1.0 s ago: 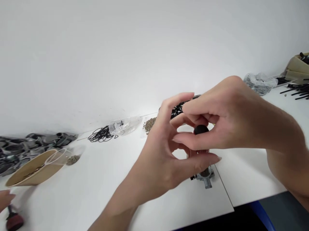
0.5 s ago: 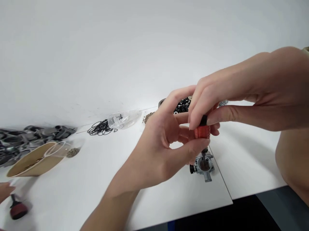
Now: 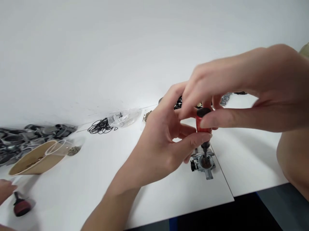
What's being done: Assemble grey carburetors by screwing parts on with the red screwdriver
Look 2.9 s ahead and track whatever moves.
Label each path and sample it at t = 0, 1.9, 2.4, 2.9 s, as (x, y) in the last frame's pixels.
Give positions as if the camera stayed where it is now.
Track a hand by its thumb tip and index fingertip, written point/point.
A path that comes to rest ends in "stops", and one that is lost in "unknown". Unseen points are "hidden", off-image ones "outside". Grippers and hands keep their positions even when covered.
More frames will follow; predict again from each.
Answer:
red and black screwdriver: (204, 130) (211, 130) (204, 132) (205, 129)
left hand: (215, 137)/(212, 96) (217, 137)/(209, 87) (238, 150)/(217, 101) (230, 142)/(214, 121)

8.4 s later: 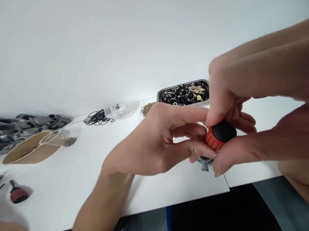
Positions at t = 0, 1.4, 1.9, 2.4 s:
red and black screwdriver: (216, 138) (218, 130) (210, 133) hidden

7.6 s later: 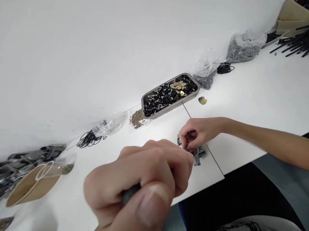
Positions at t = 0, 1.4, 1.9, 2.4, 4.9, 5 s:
red and black screwdriver: (131, 194) hidden (149, 190) (152, 123) (140, 143) (141, 142)
grey metal carburetor: (195, 151) (201, 150) (199, 153) (196, 156) hidden hidden

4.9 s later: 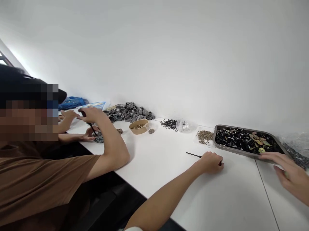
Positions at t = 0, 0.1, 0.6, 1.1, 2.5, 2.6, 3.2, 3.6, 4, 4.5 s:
red and black screwdriver: (199, 157) (200, 157) (214, 156) (206, 150) (193, 140) (195, 139) (196, 136) (194, 138) (192, 137) (204, 139)
left hand: (222, 165)/(217, 166) (222, 164)/(217, 166) (222, 158)/(214, 162) (202, 136)/(196, 142) (188, 134)/(186, 135) (191, 135)/(188, 133) (196, 132)/(192, 132) (193, 134)/(191, 134) (191, 133)/(189, 134) (201, 136)/(200, 136)

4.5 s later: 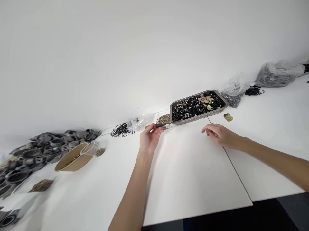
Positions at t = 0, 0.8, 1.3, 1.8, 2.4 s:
red and black screwdriver: (159, 125) (178, 129) (178, 130) (179, 130) (181, 131)
left hand: (154, 124)/(153, 126) (173, 126)/(172, 128) (173, 126)/(172, 128) (174, 127)/(172, 128) (176, 127)/(174, 129)
right hand: (210, 133)/(204, 134) (203, 135)/(201, 133) stops

